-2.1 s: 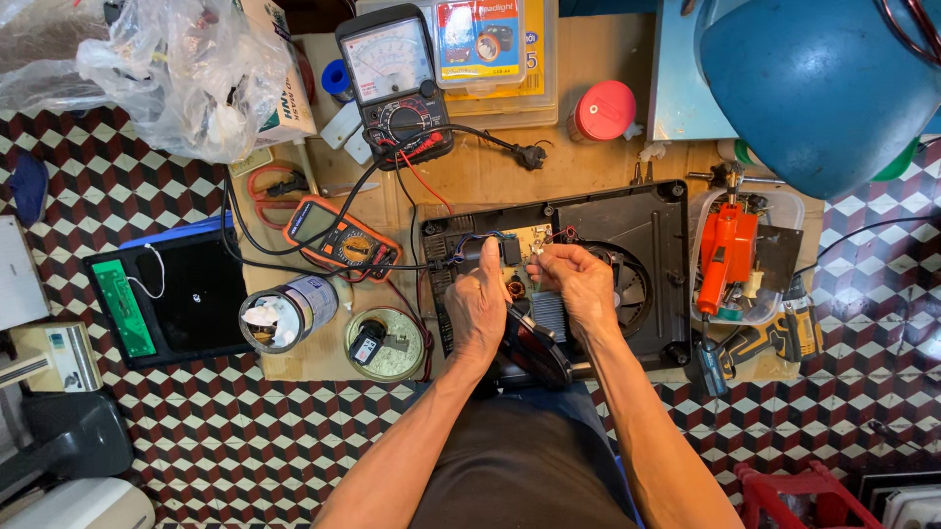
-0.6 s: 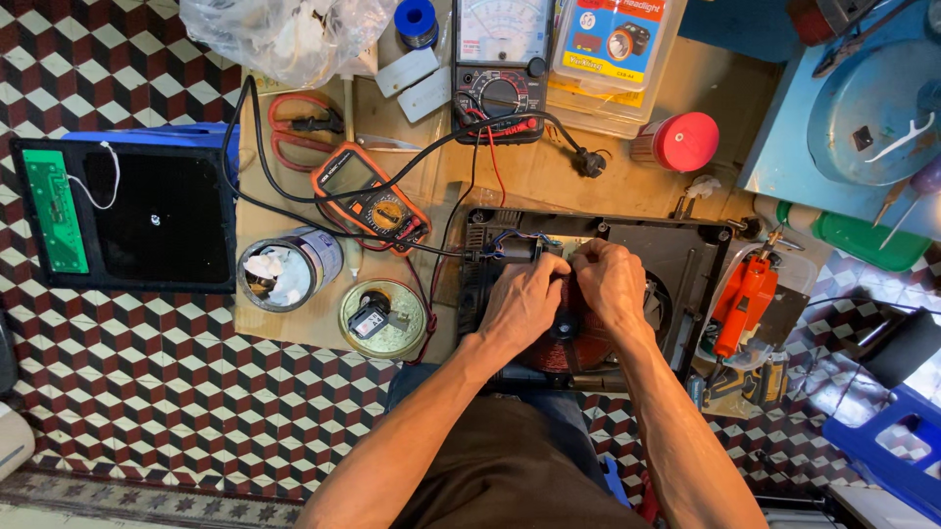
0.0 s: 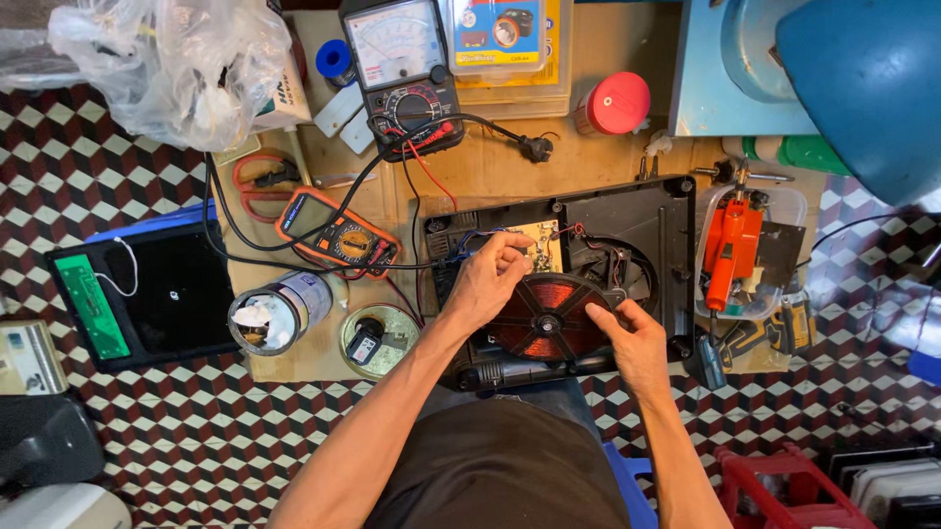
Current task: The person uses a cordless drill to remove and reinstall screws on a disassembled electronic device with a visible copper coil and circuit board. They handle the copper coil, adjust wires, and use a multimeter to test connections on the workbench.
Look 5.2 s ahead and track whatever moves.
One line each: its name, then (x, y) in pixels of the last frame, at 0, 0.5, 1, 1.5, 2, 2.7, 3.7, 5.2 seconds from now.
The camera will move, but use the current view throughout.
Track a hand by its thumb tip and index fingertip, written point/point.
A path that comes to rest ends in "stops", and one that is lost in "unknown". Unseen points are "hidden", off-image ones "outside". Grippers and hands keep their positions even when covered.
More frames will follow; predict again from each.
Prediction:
round copper induction coil: (548, 322) (543, 330) (543, 326) (541, 325) (536, 315) (541, 316) (544, 313) (497, 285)
left hand: (528, 261)/(528, 243) (517, 286)/(536, 265) (504, 282)/(508, 272) (518, 262)/(517, 257) (535, 246)/(556, 222) (540, 252)/(544, 243) (543, 250)/(554, 239) (433, 285)/(431, 281)
right hand: (591, 306)/(594, 313) (589, 330)/(586, 317) (581, 349)/(576, 331) (575, 346)/(569, 329) (571, 331)/(563, 317) (573, 326)/(567, 314) (574, 322)/(566, 314) (505, 268)/(506, 260)

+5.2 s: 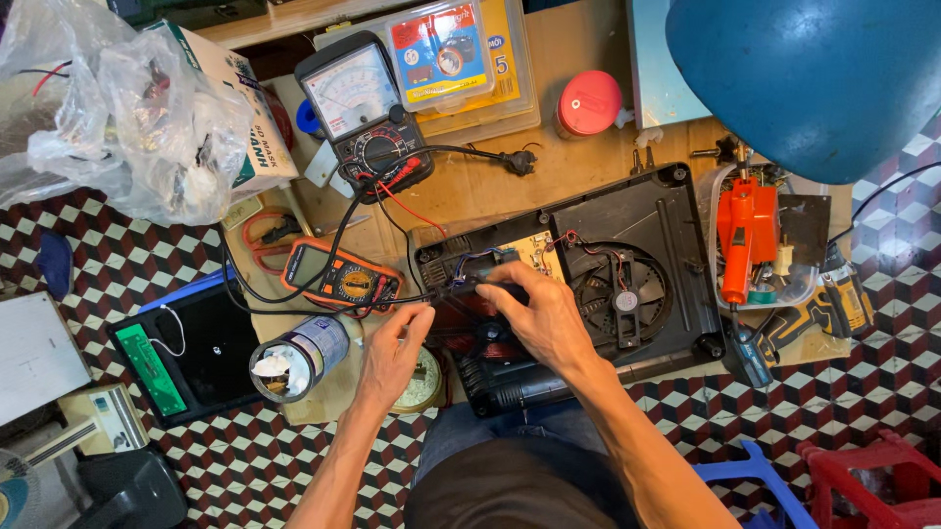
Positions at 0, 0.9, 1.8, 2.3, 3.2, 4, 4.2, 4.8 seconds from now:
round copper induction coil: (482, 312) (525, 343) (536, 335) stops
left hand: (426, 316)/(428, 309) (486, 298)/(491, 281) (525, 269)/(525, 258) (530, 272)/(539, 261) (524, 262)/(536, 261) (525, 261)/(543, 252) (534, 264)/(537, 249) (534, 264)/(531, 254)
right hand: (487, 294)/(491, 283) (569, 350)/(564, 326) (587, 335)/(582, 313) (587, 330)/(582, 310) stops

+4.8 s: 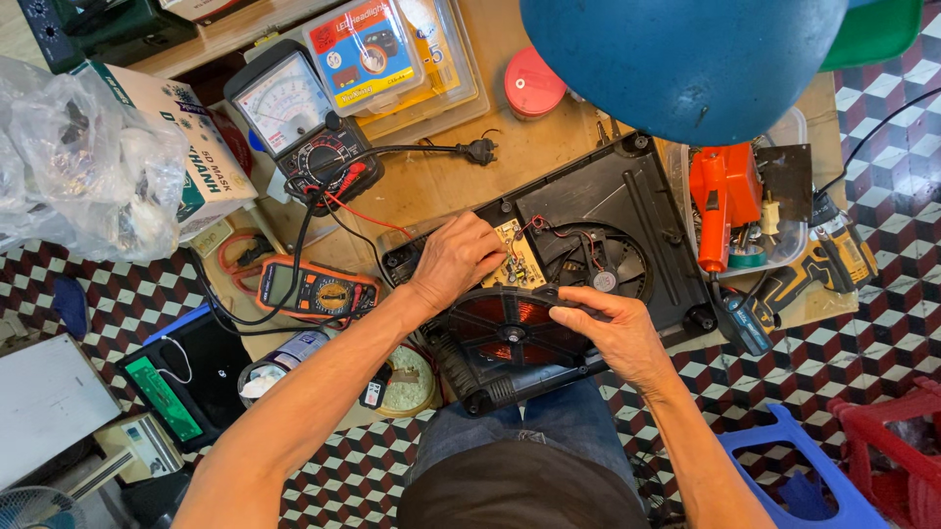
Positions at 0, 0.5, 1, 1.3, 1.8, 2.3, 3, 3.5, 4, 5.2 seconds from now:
round copper induction coil: (512, 329) (515, 321) (521, 307) (525, 302) (521, 303) (524, 295) (526, 288) (530, 294) (530, 295) (521, 266)
left hand: (501, 261)/(495, 250) (465, 256)/(471, 238) (447, 315)/(443, 301) (457, 314)/(449, 300) (447, 309)/(438, 298) (404, 328)/(406, 317) (443, 286)/(449, 286) (447, 291)/(457, 304) (450, 300)/(459, 315) (447, 357)/(445, 337)
right hand: (559, 316)/(556, 295) (561, 295)/(556, 276) (555, 272)/(560, 256) (549, 264)/(558, 247) (550, 265)/(562, 249) (557, 266)/(562, 250) (596, 281)/(597, 268) (587, 291)/(588, 297) (582, 276)/(598, 286) (596, 320)/(596, 319)

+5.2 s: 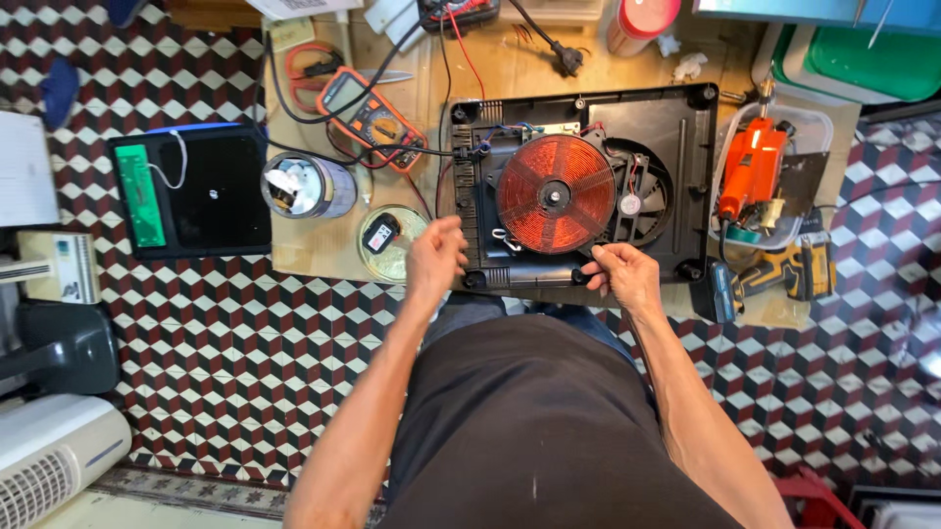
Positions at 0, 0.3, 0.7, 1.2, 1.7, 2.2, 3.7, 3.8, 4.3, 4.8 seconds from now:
black induction cooker base: (581, 190) (579, 190) (563, 207) (562, 196) (568, 186) (559, 192) (599, 157) stops
small black power adapter with white label: (381, 234) (381, 234) (381, 234) (381, 234) (381, 234) (381, 234) (381, 234) (381, 234) (381, 234) (400, 243)
left hand: (458, 233)/(459, 220) (497, 254)/(484, 228) (453, 246)/(438, 231) (450, 238)/(444, 228) (452, 221)/(448, 217) (444, 230)/(437, 218) (599, 320)/(585, 329) (592, 324)/(582, 334) (424, 310)/(423, 307) (409, 250)/(384, 227)
right hand: (597, 247)/(594, 251) (597, 249)/(594, 248) (624, 299)/(625, 284) (627, 290)/(633, 283) (626, 288)/(638, 275) (614, 296)/(625, 281) (738, 327)/(719, 317) (726, 326)/(715, 310) (628, 297)/(619, 305) (589, 311)/(589, 315)

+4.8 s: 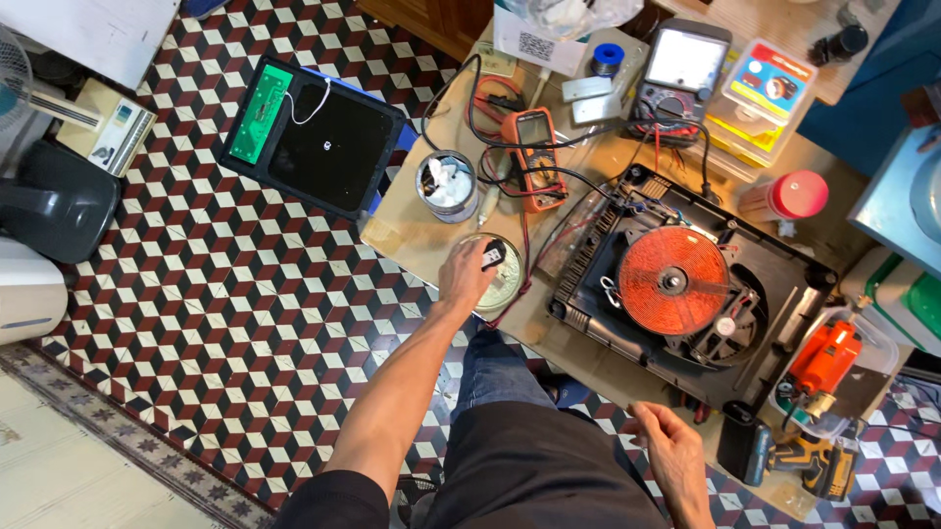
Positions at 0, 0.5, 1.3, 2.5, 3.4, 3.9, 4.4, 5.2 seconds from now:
small black power adapter with white label: (491, 256) (433, 246) (441, 226) stops
left hand: (498, 266)/(490, 235) (445, 246)/(428, 241) (493, 252)/(487, 242) (478, 256)/(475, 248) (498, 261)/(497, 255) (507, 257)/(505, 257) (496, 240)/(491, 240) (500, 231)/(504, 228)
right hand: (641, 404)/(632, 408) (623, 386)/(617, 389) (620, 380)/(616, 381) (613, 368)/(611, 372) (619, 369)/(618, 370) stops

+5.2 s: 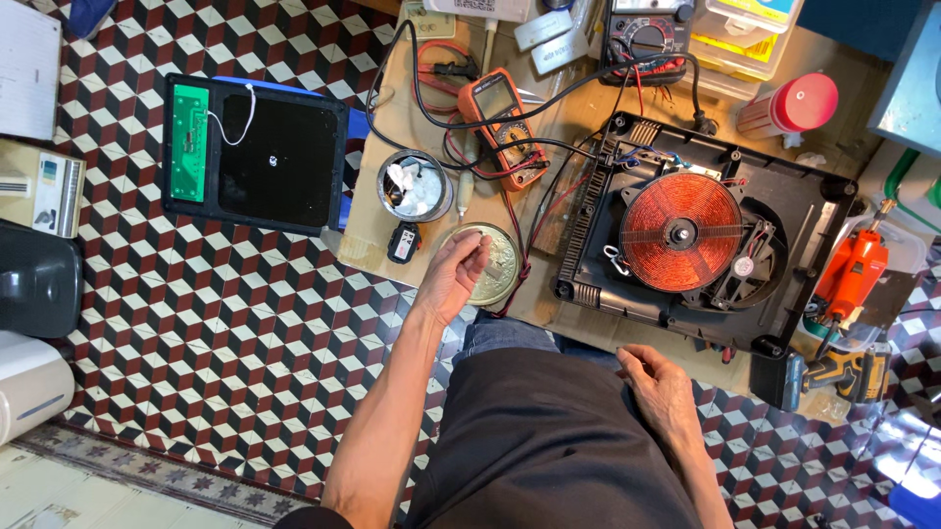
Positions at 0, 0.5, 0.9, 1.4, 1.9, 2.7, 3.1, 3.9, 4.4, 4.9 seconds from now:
yellow and black cordless drill: (835, 373) (835, 373) (835, 373) (835, 373) (835, 373) (854, 409) outside (939, 466) (929, 459) (831, 464)
small screw: (481, 238) (489, 238) (488, 236) hidden hidden hidden hidden (742, 267) (738, 269) (741, 282)
left hand: (471, 238)/(475, 233) (479, 245)/(486, 231) (476, 240)/(489, 229) (472, 249)/(477, 241) (582, 276)/(584, 268) (804, 338)/(795, 347) (824, 304)/(817, 316) (739, 251)/(741, 263) (741, 248)/(736, 263) (742, 261)/(743, 275)
right hand: (625, 355)/(625, 351) (619, 345)/(620, 340) (618, 347)/(618, 341) (622, 358)/(623, 351) (890, 466)/(852, 453) (846, 396)/(835, 397) outside (893, 480)/(899, 458) (886, 480)/(887, 453) (779, 485)/(786, 459)

